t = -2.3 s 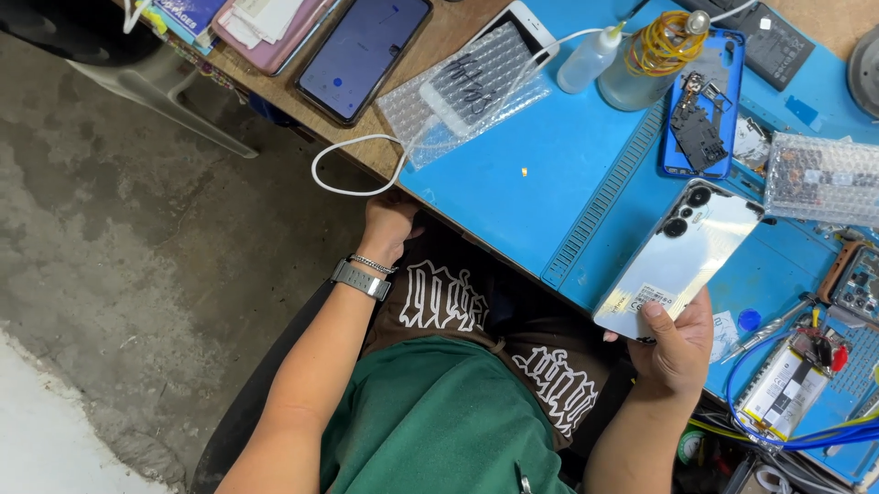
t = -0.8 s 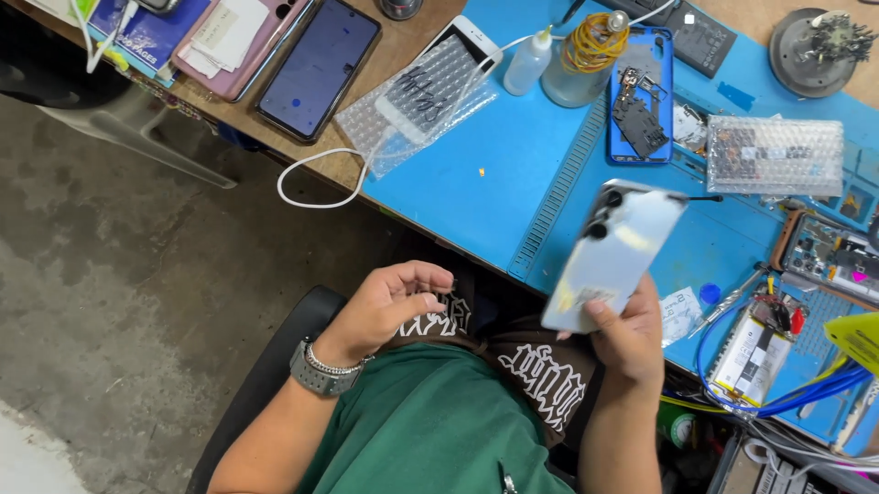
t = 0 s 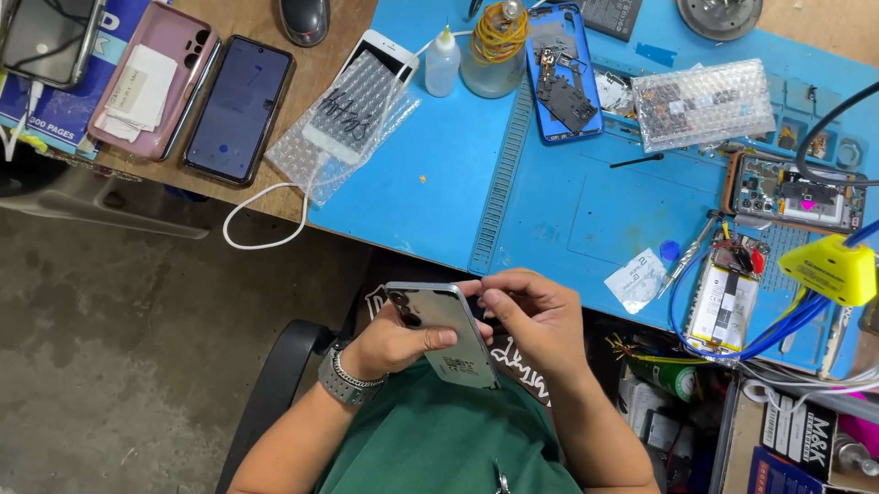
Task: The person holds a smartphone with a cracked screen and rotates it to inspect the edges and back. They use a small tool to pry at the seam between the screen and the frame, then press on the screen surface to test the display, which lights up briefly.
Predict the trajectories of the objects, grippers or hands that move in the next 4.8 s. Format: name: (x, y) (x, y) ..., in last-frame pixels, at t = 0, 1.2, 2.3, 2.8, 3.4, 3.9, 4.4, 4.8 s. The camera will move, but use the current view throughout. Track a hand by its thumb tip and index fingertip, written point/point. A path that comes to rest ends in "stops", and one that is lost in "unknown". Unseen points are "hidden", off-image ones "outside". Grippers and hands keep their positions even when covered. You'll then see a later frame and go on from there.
silver smartphone with cracked screen: (442, 333) (480, 283) (439, 276) (434, 265) (433, 263) (435, 262) (440, 261) (442, 263)
left hand: (460, 340)/(476, 283) (396, 270)/(431, 249) (472, 310)/(465, 270) (480, 293)/(446, 263) (484, 296)/(446, 262) (486, 295)/(448, 264) (488, 305)/(452, 260) (481, 303)/(453, 257)
right hand: (491, 290)/(485, 282) (539, 294)/(588, 245) (504, 333)/(501, 334) (495, 311)/(496, 311) (490, 301)/(493, 304) (491, 303)/(491, 305) (492, 309)/(494, 311) (485, 311)/(487, 316)

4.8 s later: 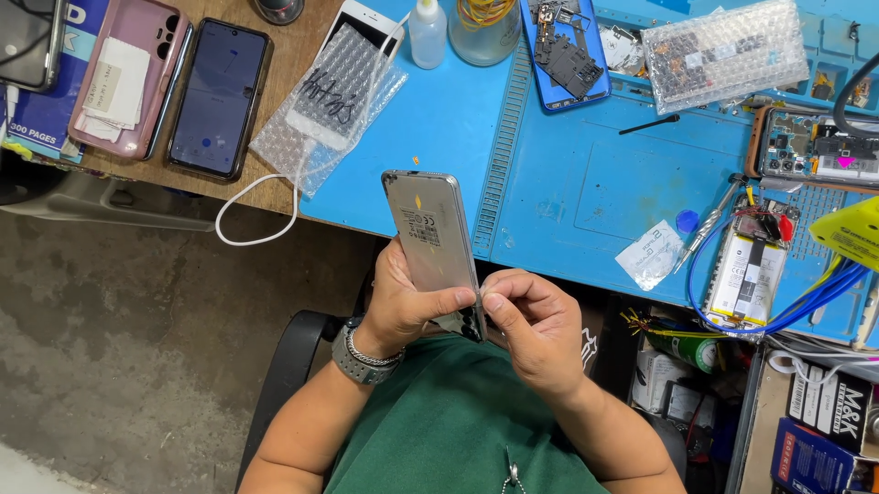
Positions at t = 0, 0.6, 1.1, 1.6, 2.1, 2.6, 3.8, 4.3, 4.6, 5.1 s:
silver smartphone with cracked screen: (437, 251) (433, 257) (429, 264) (396, 297) (396, 393) (407, 404) (414, 422) (420, 417) (402, 404) (395, 375)
left hand: (480, 291)/(449, 243) (473, 308)/(450, 250) (467, 323)/(463, 284) (461, 349)/(408, 292) (431, 364)/(446, 364) (447, 385)/(455, 388) (428, 421)/(444, 441) (444, 412)/(453, 428) (445, 399)/(443, 406) (407, 366)/(431, 364)
right hand: (485, 299)/(487, 304) (482, 306)/(484, 310) (484, 316)/(481, 321) (495, 363)/(499, 353) (495, 363)/(495, 364) (499, 366)/(494, 376) (509, 399)/(495, 421) (521, 368)/(496, 397) (490, 401)/(507, 379) (483, 379)/(496, 375)

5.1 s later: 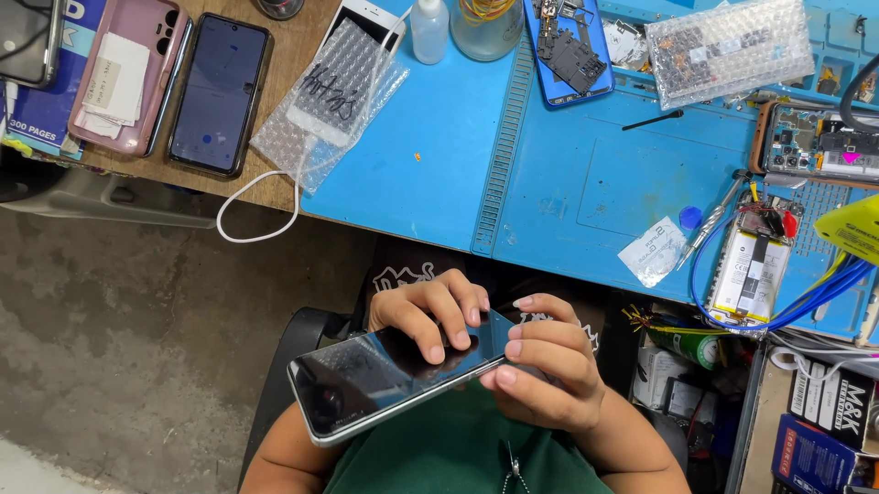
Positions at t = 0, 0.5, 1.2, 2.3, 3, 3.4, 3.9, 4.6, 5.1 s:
silver smartphone with cracked screen: (401, 373) (404, 353) (406, 321) (404, 335) (406, 336) (407, 341) (408, 344) (471, 333) (455, 330)
left hand: (413, 364)/(437, 362) (417, 351)/(436, 347) (453, 361)/(435, 323) (453, 340)/(437, 335) (452, 340)/(444, 335) (450, 344)/(442, 337) (454, 343)/(445, 339) (406, 285)/(421, 257) (384, 255)/(487, 258)
right hand: (488, 377)/(502, 373) (478, 365)/(477, 363) (495, 358)/(489, 354) (484, 349)/(476, 327) (477, 349)/(480, 325) (476, 350)/(481, 326) (476, 351)/(483, 325) (504, 364)/(501, 368) (490, 366)/(480, 358)

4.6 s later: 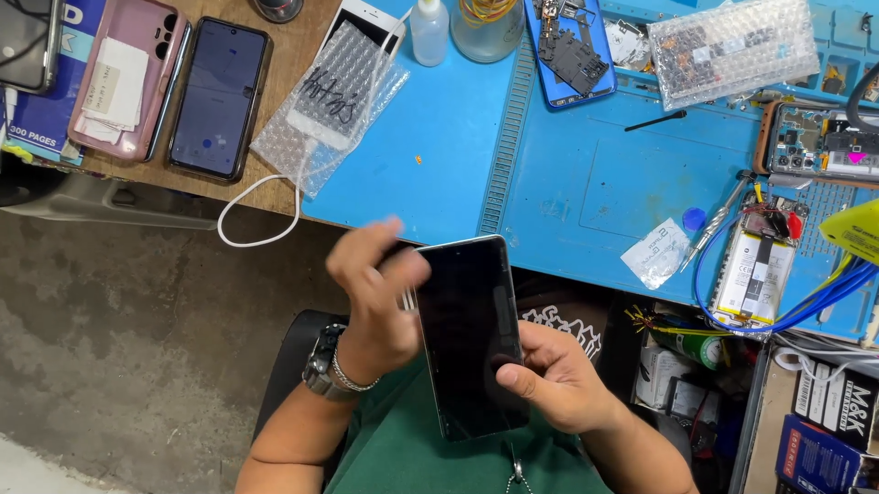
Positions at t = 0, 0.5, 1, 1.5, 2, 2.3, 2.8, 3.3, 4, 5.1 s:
silver smartphone with cracked screen: (470, 338) (454, 334) (448, 334) (447, 335) (446, 339) (446, 339) (442, 341) (442, 339) (445, 356) (446, 360)
left hand: (403, 290)/(418, 262) (381, 260)/(485, 262) (373, 271)/(491, 274) (385, 324)/(495, 253) (382, 298)/(490, 262) (387, 315)/(482, 248) (388, 312)/(481, 252) (363, 262)/(489, 258) (391, 259)/(465, 293) (392, 268)/(465, 295)
right hand: (503, 368)/(500, 371) (489, 370)/(479, 362) (503, 340)/(481, 373) (500, 338)/(495, 376) (498, 341)/(496, 377) (500, 339)/(484, 374) (495, 342)/(486, 377) (493, 344)/(497, 380) (485, 375)/(462, 378) (485, 381)/(475, 387)

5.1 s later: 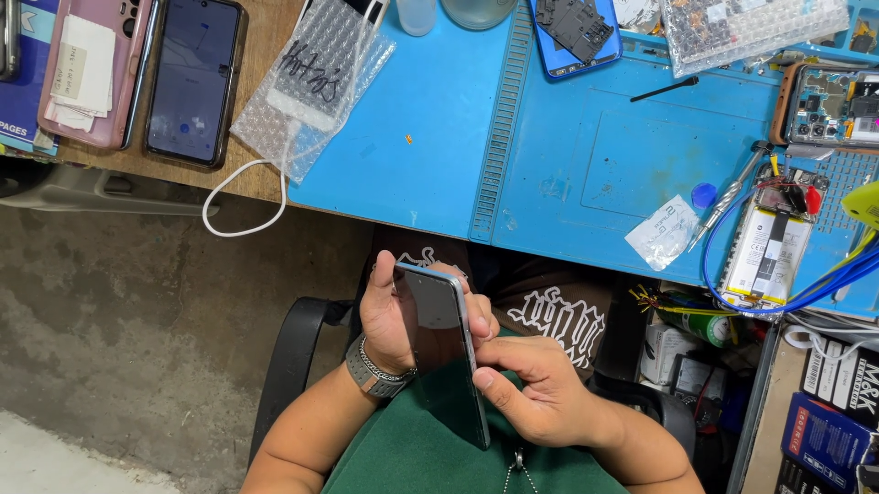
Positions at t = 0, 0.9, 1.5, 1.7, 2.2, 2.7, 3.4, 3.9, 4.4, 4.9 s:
silver smartphone with cracked screen: (442, 351) (448, 328) (452, 321) (454, 319) (447, 305) (448, 304) (451, 302) (438, 280) (451, 279) (444, 276)
left hand: (385, 255)/(461, 283) (378, 258)/(473, 267) (385, 245)/(475, 259) (392, 245)/(480, 246) (382, 236)/(462, 231) (389, 231)/(464, 226) (388, 227)/(473, 227) (374, 218)/(471, 213) (390, 226)/(485, 226) (377, 221)/(476, 208)
right hand: (483, 373)/(474, 378) (499, 327)/(497, 344) (502, 319)/(491, 324) (508, 316)/(489, 318) (467, 346)/(465, 331) (471, 314)/(470, 334) (475, 313)/(467, 326) (492, 354)/(519, 292) (435, 384)/(440, 303) (446, 380)/(457, 305)

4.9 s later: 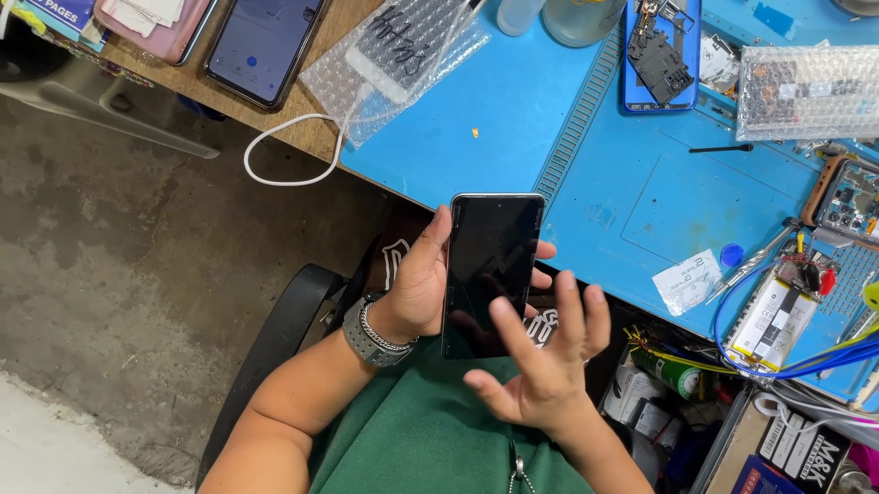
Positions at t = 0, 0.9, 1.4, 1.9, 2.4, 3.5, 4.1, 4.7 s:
silver smartphone with cracked screen: (492, 276) (485, 270) (483, 261) (477, 252) stops
left hand: (441, 207)/(536, 217) (433, 198)/(529, 206) (428, 188)/(524, 190) (420, 180)/(517, 177) (415, 178)/(515, 175) (418, 176)/(513, 172) (415, 176)/(511, 172) (421, 178)/(514, 178)
right hand: (469, 378)/(496, 307) (463, 378)/(488, 316) (439, 383)/(453, 318) (474, 375)/(504, 311) (479, 377)/(497, 327) (477, 372)/(496, 321) (478, 368)/(497, 318) (459, 384)/(469, 330)

